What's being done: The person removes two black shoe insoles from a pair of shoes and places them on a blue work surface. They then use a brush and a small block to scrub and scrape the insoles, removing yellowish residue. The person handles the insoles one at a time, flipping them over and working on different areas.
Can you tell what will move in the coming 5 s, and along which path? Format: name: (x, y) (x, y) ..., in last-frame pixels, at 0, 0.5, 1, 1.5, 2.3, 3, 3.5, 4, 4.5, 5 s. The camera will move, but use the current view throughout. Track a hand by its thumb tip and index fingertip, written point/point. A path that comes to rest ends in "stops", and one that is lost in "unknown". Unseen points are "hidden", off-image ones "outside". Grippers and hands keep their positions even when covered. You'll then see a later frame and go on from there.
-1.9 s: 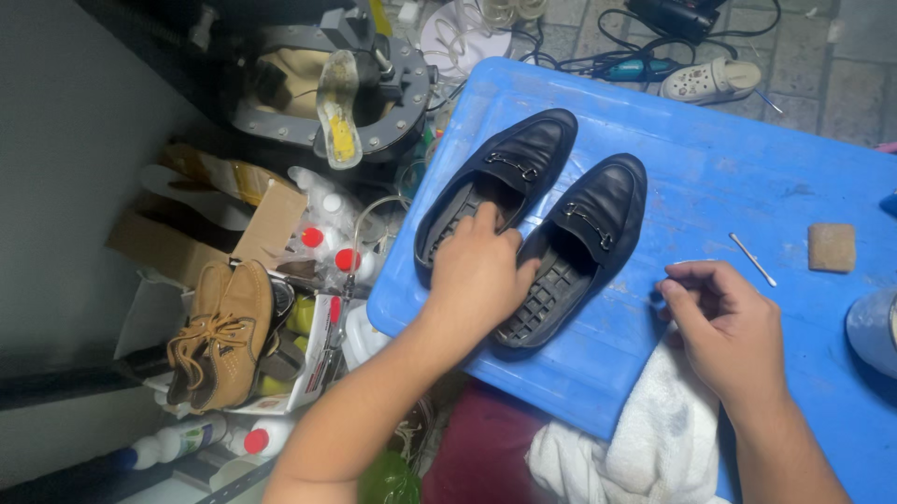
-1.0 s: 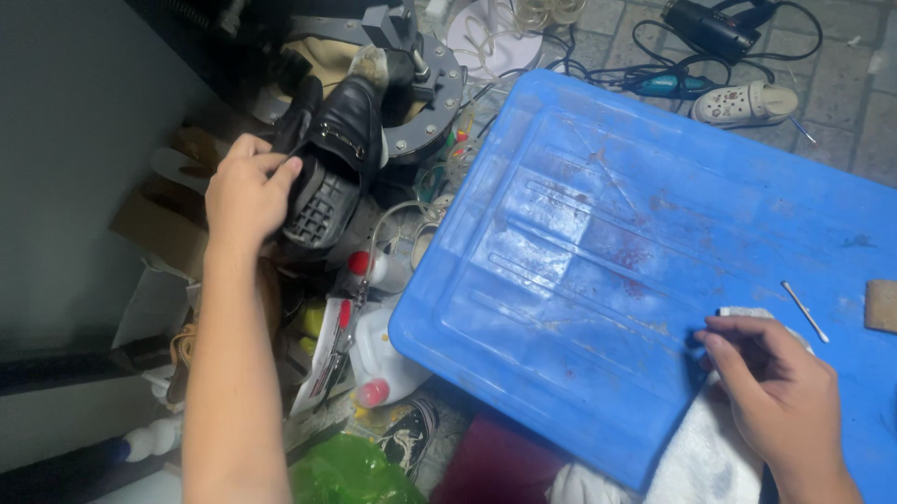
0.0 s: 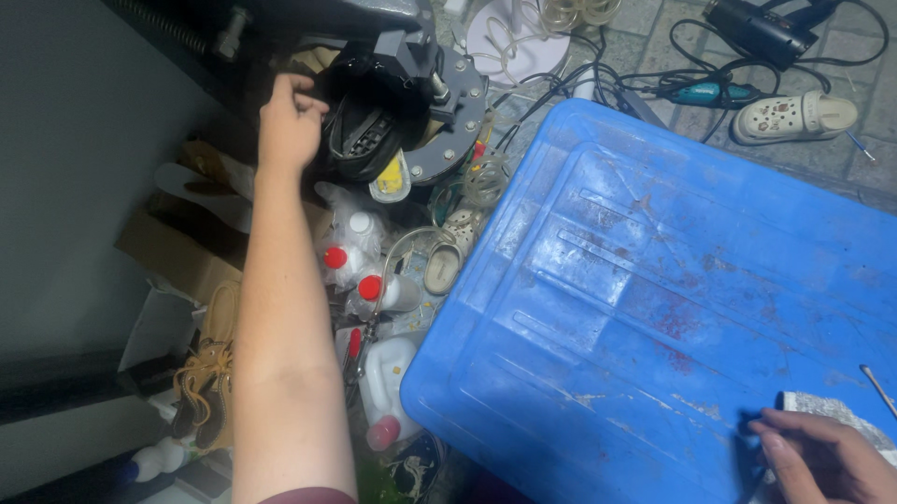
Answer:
pair of black loafers: (364, 119) (364, 119) (364, 119) (357, 113) (352, 110) (346, 134) stops
black insole with bright yellow patches underneath: (391, 174) (391, 174) (367, 206) (332, 241) (277, 296) outside (614, 447) (643, 469) (793, 384) (749, 335)
black insole with brownish-yellow underside: hidden hidden hidden hidden (296, 297) (218, 416) (680, 397) (686, 441) (718, 445) (746, 454)
left hand: (313, 102)/(310, 82) (327, 154)/(302, 142) (388, 190)/(352, 181) (372, 181)/(356, 166) (306, 325)/(287, 311) (222, 490)/(203, 440) (467, 403)/(478, 356) (497, 403)/(491, 354) (637, 408)/(643, 379) (721, 502)/(728, 429)
right hand: (772, 435)/(778, 424) (771, 439)/(775, 426) (576, 405)/(585, 373) (361, 198)/(354, 147) (380, 167)/(374, 151) (436, 284)/(421, 250) (745, 413)/(766, 366) (801, 455)/(820, 414) (822, 466)/(855, 434) (875, 451)/(878, 413)

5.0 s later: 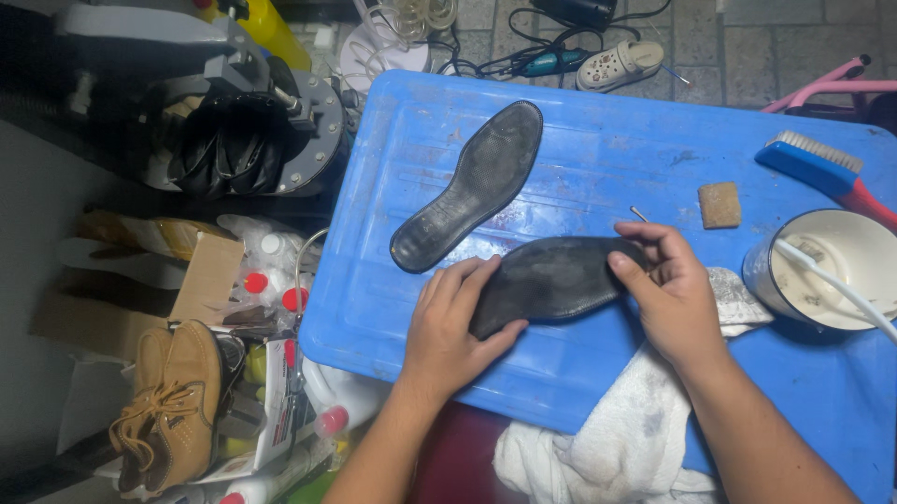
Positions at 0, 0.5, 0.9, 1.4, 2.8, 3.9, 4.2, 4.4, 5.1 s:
black insole with brownish-yellow underside: (533, 286) (515, 294) (511, 303) (511, 304) (526, 323) (504, 301) (498, 319) (489, 322) (577, 340)
left hand: (520, 324)/(495, 259) (529, 322)/(497, 251) (523, 275)/(514, 245) (514, 267)/(515, 246) (469, 367)/(448, 282) (539, 337)/(510, 255) (549, 327)/(535, 264) (552, 323)/(536, 270) (446, 328)/(449, 322)
right hand: (619, 258)/(620, 234) (618, 258)/(599, 266) (613, 263)/(588, 271) (610, 263)/(584, 274) (602, 267)/(596, 252) (592, 277)/(587, 243) (567, 292)/(558, 256) (571, 289)/(563, 255) (651, 320)/(662, 291)

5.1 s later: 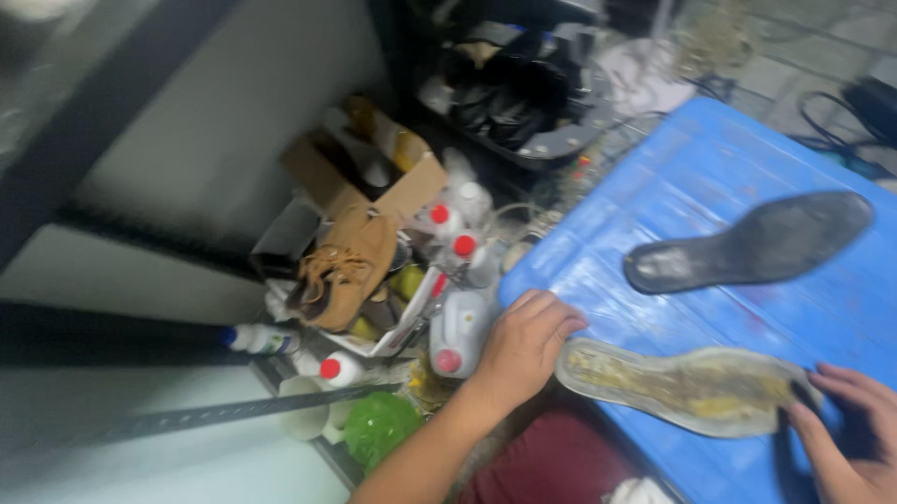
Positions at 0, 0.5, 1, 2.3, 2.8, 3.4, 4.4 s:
black insole with brownish-yellow underside: (687, 386) (694, 361) (654, 344) (630, 351) (630, 351) (606, 357) (496, 298)
left hand: (575, 328)/(578, 323) (513, 304)/(514, 294) (433, 302)/(439, 294) outside outside (457, 232)/(458, 243) (512, 347)/(460, 282)
right hand: (781, 395)/(807, 370) (734, 342)/(752, 320) (716, 336)/(736, 317) (712, 359)/(726, 338) (716, 360)/(731, 339) (716, 362)/(753, 326) (535, 307)/(522, 280)

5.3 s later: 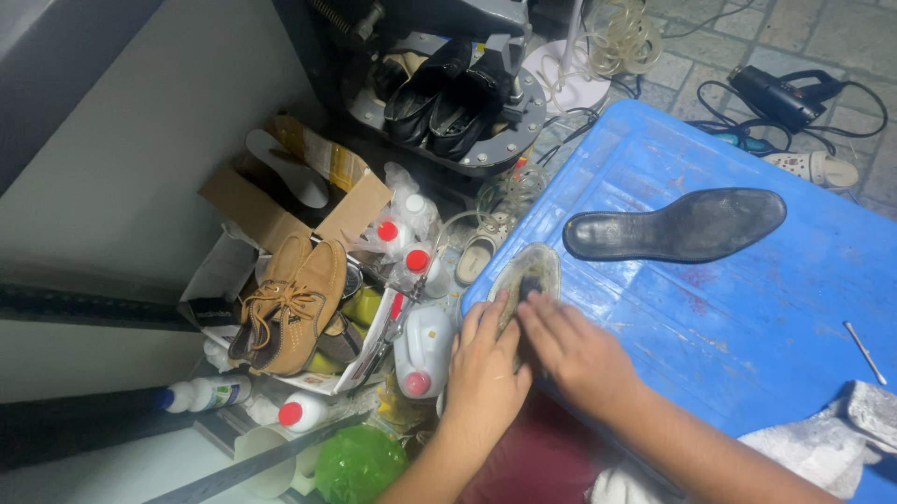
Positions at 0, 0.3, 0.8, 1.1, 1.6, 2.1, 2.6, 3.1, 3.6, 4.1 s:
black insole with brownish-yellow underside: (519, 301) (514, 301) (517, 302) (515, 301) (516, 301) (517, 298) (510, 308) (458, 286) (540, 250) (535, 257)
small black brush: (531, 297) (526, 299) (524, 300) (526, 300) (527, 299) (519, 301) (544, 280) (651, 250) (666, 245) (648, 259)
left hand: (524, 364)/(516, 313) (522, 364)/(515, 313) (526, 365)/(516, 316) (525, 360)/(514, 314) (524, 361)/(514, 321) (524, 362)/(515, 326) (526, 349)/(503, 308) (473, 286)/(439, 242) (540, 286)/(516, 245) (523, 349)/(497, 302)
right hand: (545, 344)/(527, 300) (545, 338)/(526, 300) (544, 342)/(526, 303) (548, 341)/(527, 303) (546, 340)/(527, 302) (538, 341)/(521, 303) (562, 302)/(551, 276) (637, 245)/(630, 236) (649, 245)/(648, 229) (619, 256)/(620, 238)

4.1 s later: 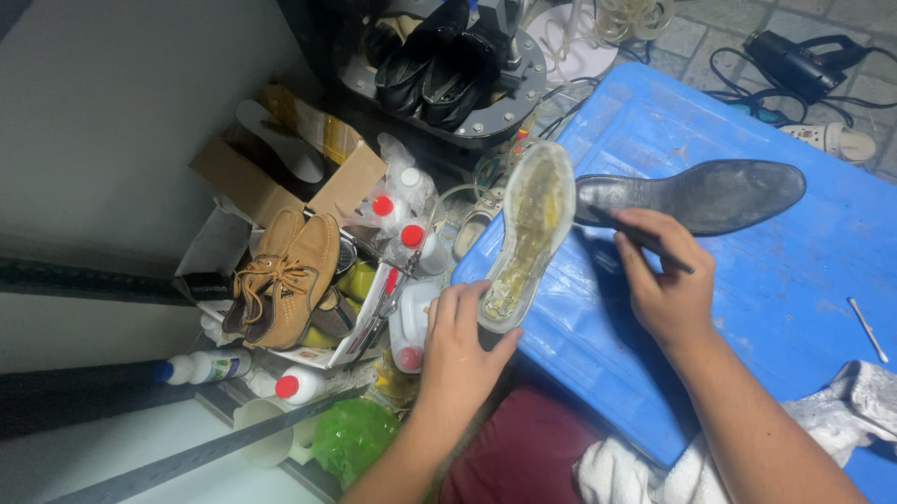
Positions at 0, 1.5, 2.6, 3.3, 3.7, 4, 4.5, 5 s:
black insole with brownish-yellow underside: (530, 238) (530, 233) (517, 249) (510, 264) (517, 273) stops
small black brush: (648, 241) (536, 288) (521, 283) (509, 232) (540, 302) (533, 276) (534, 297) (515, 260)
left hand: (516, 335)/(488, 286) (524, 340)/(512, 323) (535, 345)/(516, 339) (531, 348)/(525, 317) (544, 368)/(530, 351) (548, 366)/(533, 344) (548, 361)/(532, 339) (548, 355)/(536, 345)
right hand: (617, 238)/(618, 218) (549, 316)/(546, 300) (542, 306)/(540, 291) (521, 258)/(518, 244) (568, 333)/(571, 319) (559, 307)/(560, 297) (558, 327)/(558, 313) (537, 286)/(539, 275)

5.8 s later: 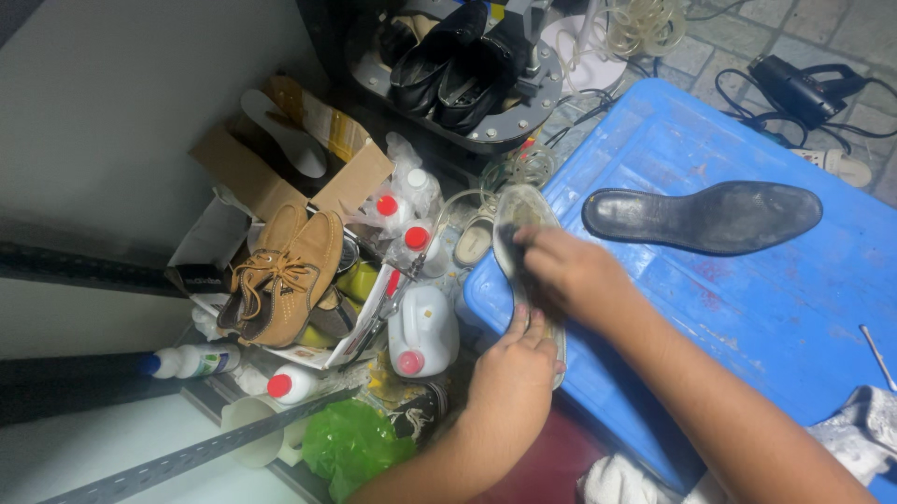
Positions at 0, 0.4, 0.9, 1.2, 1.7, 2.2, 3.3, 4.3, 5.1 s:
black insole with brownish-yellow underside: (530, 283) (534, 278) (535, 281) (553, 314) (553, 328) (554, 329) (560, 327) (559, 328) (547, 265)
small black brush: (519, 252) (541, 239) (541, 253) (573, 276) (561, 294) (559, 286) (623, 258) (637, 288) (660, 295)
left hand: (558, 366)/(547, 336) (561, 366)/(544, 347) (563, 371)/(546, 352) (576, 386)/(557, 357) (568, 351)/(549, 302) (564, 350)/(548, 311) (568, 349)/(550, 302) (564, 340)/(554, 297) (524, 300)/(526, 290)
right hand: (541, 267)/(538, 258) (555, 256)/(558, 248) (547, 261)/(544, 243) (577, 288)/(581, 273) (579, 319)/(582, 306) (577, 317)/(580, 305) (601, 255)/(607, 254) (621, 288)/(625, 288) (637, 286)/(622, 289)

